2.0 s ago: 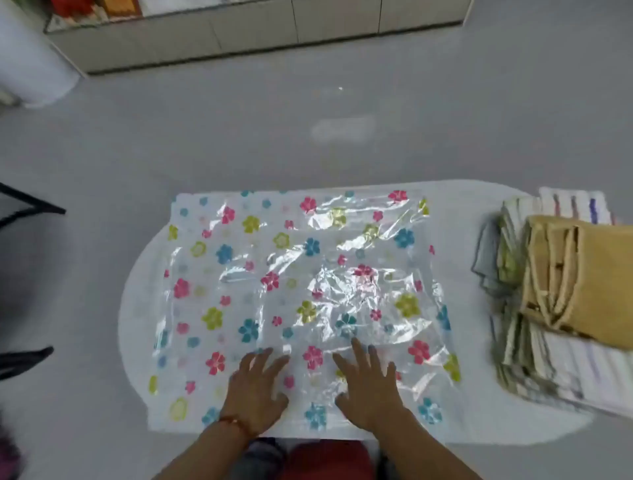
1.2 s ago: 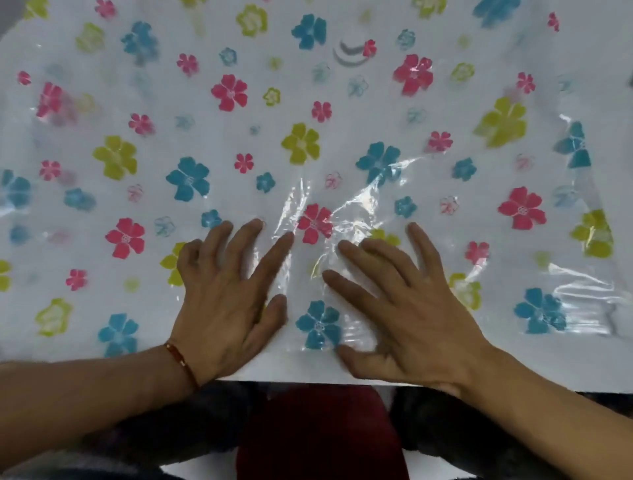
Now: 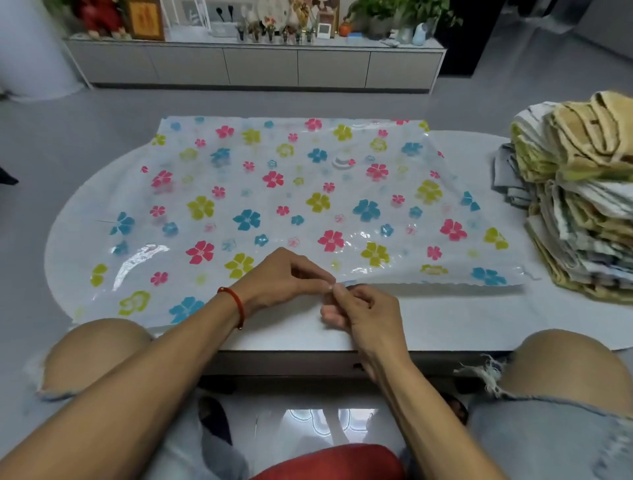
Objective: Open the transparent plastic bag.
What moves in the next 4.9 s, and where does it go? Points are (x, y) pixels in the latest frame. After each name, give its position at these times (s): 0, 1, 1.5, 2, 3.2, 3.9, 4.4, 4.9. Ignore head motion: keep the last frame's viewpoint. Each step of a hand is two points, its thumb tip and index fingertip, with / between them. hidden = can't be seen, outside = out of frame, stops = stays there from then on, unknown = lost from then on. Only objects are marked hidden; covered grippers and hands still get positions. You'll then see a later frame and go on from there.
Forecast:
transparent flower-print plastic bag: (292, 203) (292, 210) (294, 205) (288, 203) (257, 206) (284, 210) (308, 206) (320, 209)
left hand: (331, 284)/(337, 277) (332, 285)/(334, 288) (314, 256)/(323, 251) (329, 297)/(337, 266) (327, 302)/(313, 221) (296, 275)/(316, 225) (259, 227)/(274, 222) (245, 272)/(266, 267)
right hand: (336, 284)/(330, 291) (339, 292)/(330, 310) (342, 308)/(334, 325) (340, 297)/(330, 289) (441, 250)/(431, 217) (406, 304)/(405, 275) (317, 321)/(314, 308) (276, 303)/(266, 293)

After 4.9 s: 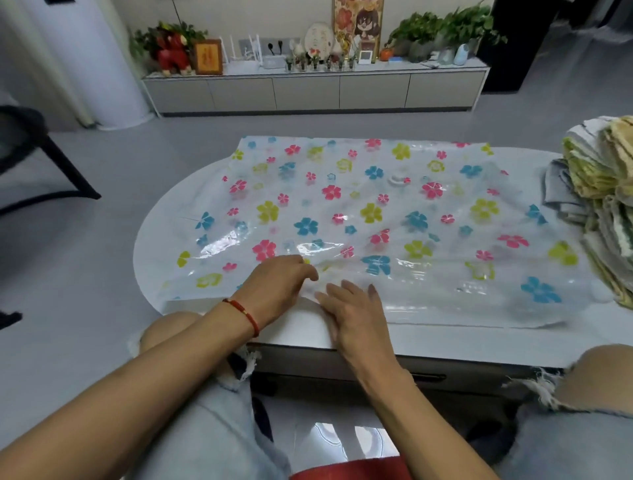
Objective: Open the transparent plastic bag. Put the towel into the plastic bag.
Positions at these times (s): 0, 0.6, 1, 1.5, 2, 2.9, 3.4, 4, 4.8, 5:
transparent flower-print plastic bag: (366, 223) (371, 222) (372, 220) (383, 227) (380, 225) (342, 221) (354, 212) (346, 221) (347, 211) (355, 207)
tan folded towel: (623, 148) (623, 148) (623, 148) (623, 148) (623, 148) (623, 148) outside outside (423, 193) (430, 183)
left hand: (299, 277)/(318, 274) (289, 282)/(303, 271) (286, 228)/(285, 201) (254, 239)/(268, 237) (272, 218)/(295, 208) (381, 228)/(395, 178) (388, 225)/(400, 177) (386, 220)/(393, 177) (381, 215)/(414, 120) (372, 224)/(414, 130)
right hand: (326, 307)/(317, 298) (302, 292)/(291, 288) (303, 315)/(304, 306) (286, 309)/(279, 304) (331, 296)/(333, 281) (482, 233)/(471, 226) outside outside (430, 197)/(442, 181) (430, 185)/(438, 180)

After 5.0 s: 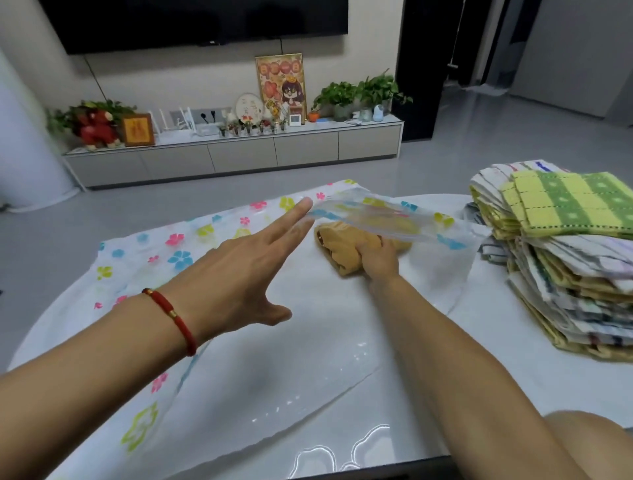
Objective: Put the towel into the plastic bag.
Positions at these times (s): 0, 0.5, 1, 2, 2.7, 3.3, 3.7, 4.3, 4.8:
transparent flower-print plastic bag: (262, 302) (260, 302) (250, 313) (274, 306) (239, 316) (249, 306) (251, 304) (257, 317) (262, 316)
tan folded towel: (358, 242) (361, 234) (355, 236) (355, 236) (355, 236) (355, 236) (342, 230) (346, 234) (346, 234)
green and yellow checked towel: (574, 203) (574, 203) (574, 203) (574, 214) (292, 281) (281, 255) (276, 262) stops
white towel with pastel stripes: (593, 252) (593, 252) (593, 252) (593, 252) (593, 252) (593, 252) (593, 252) (593, 252) (617, 246)
left hand: (288, 315)/(312, 210) (292, 323)/(315, 229) (304, 312)/(316, 228) (317, 307)/(316, 259) (260, 315)/(266, 211) (256, 307)/(272, 209) (262, 308)/(270, 210) (293, 290)/(290, 211) (286, 292)/(283, 230)
right hand: (358, 244)/(367, 237) (364, 244)/(363, 239) (378, 292)/(366, 280) (600, 207)/(573, 183) (313, 283)/(293, 250) (268, 265)/(277, 252) (334, 251)/(334, 242) (526, 272)/(506, 267) outside

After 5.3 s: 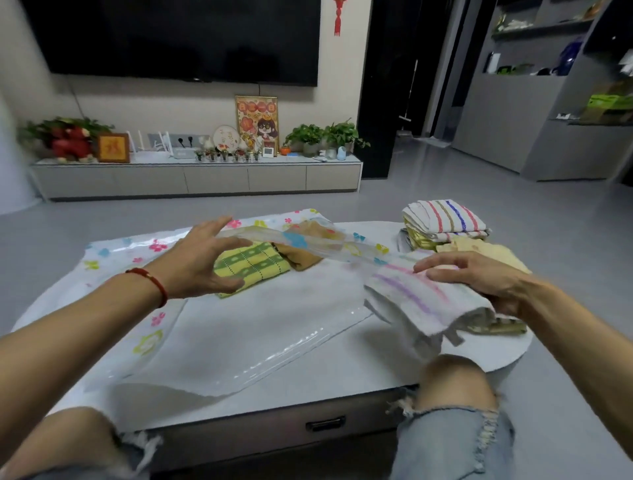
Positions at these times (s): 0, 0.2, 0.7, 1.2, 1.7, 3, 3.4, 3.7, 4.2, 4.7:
transparent flower-print plastic bag: (232, 297) (230, 292) (235, 285) (251, 278) (254, 278) (250, 283) (238, 293) (242, 282) (257, 267) (251, 282)
white towel with pastel stripes: (425, 297) (298, 315) (240, 303) (180, 288) (171, 286) hidden hidden (183, 296) stops
yellow towel with orange lettering: (490, 255) (490, 255) (490, 255) hidden hidden (488, 264) (413, 289) (290, 253) (309, 233) (308, 238)
left hand: (245, 285)/(252, 239) (231, 297)/(238, 250) (159, 326)/(170, 258) (161, 310)/(167, 236) (169, 311)/(169, 245) (290, 281)/(300, 233) (289, 245)/(305, 187) (284, 234)/(300, 172) (286, 238)/(299, 178) (299, 252)/(305, 193)
right hand: (426, 272)/(415, 270) (301, 301)/(288, 283) (240, 294)/(243, 269) (157, 304)/(164, 288) (174, 308)/(175, 287) (494, 264)/(497, 239) (426, 271)/(404, 253) (303, 253)/(291, 232) (315, 240)/(320, 224) (355, 288)/(346, 284)

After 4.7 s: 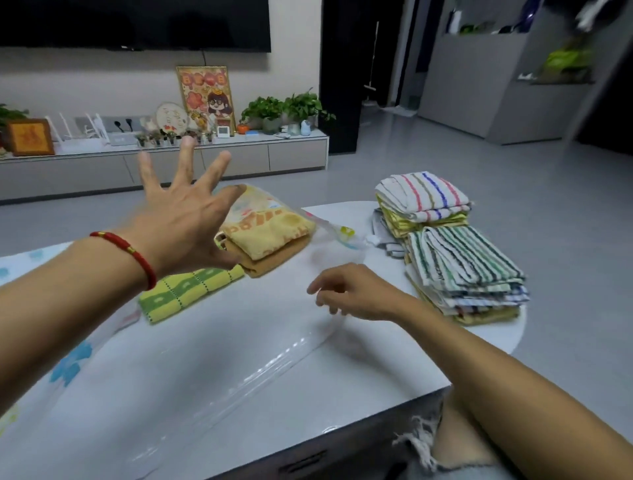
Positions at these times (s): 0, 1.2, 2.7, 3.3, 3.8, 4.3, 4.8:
transparent flower-print plastic bag: (178, 312) (185, 327) (144, 321) (155, 327) (207, 302) (203, 306) (158, 325)
green and brown striped white towel: (463, 257) (449, 275) (189, 260) (178, 264) stops
blue striped towel: (480, 295) (480, 295) (480, 295) (480, 295) (464, 264) (465, 280) (274, 369)
left hand: (244, 262)/(244, 181) (217, 283)/(206, 227) (148, 286)/(138, 209) (202, 307)/(205, 240) (277, 298)/(276, 249) (248, 301)/(248, 249) (108, 360)/(102, 286)
right hand: (323, 295)/(312, 290) (457, 259)/(447, 243) (175, 299)/(198, 274) (342, 330)/(332, 320) (483, 273)/(478, 257) (473, 278)/(454, 260) (291, 340)/(266, 315)

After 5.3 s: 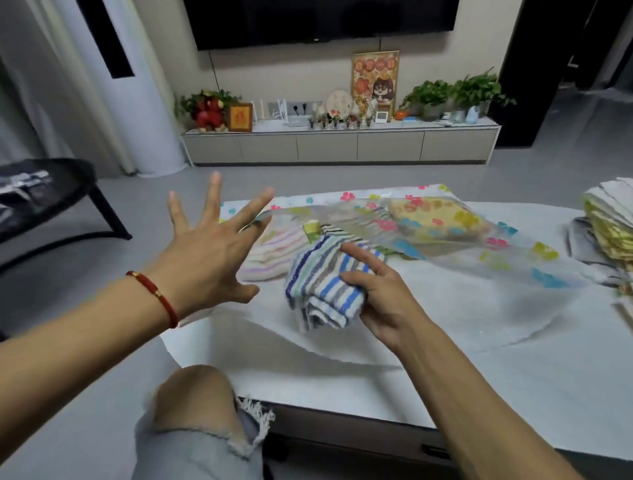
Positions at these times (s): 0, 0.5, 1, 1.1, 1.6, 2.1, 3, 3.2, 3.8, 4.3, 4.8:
transparent flower-print plastic bag: (376, 267) (368, 252) (376, 259) (383, 261) (373, 270) (395, 271) (360, 272) (369, 274) (371, 276) (382, 277) (377, 279)
blue striped towel: (331, 279) (280, 239) (298, 233) stops
white towel with red, blue and brown stripes: outside outside outside outside outside outside (501, 287) (489, 279) (491, 271) (501, 276) (501, 276)
left hand: (259, 291)/(268, 208) (268, 263)/(266, 172) (281, 284)/(284, 206) (304, 284)/(311, 209) (434, 310)/(435, 271) (439, 307)/(461, 249) (459, 253)/(477, 172) (464, 256)/(475, 178) (464, 271)/(476, 201) (477, 277)/(480, 202) (469, 273)/(479, 204)
right hand: (339, 278)/(335, 248) (271, 259)/(283, 237) (276, 265)/(285, 238) (302, 286)/(298, 264) (601, 296)/(587, 286) outside (496, 295)/(478, 256) (465, 291)/(478, 275) (503, 297)/(497, 280) outside outside

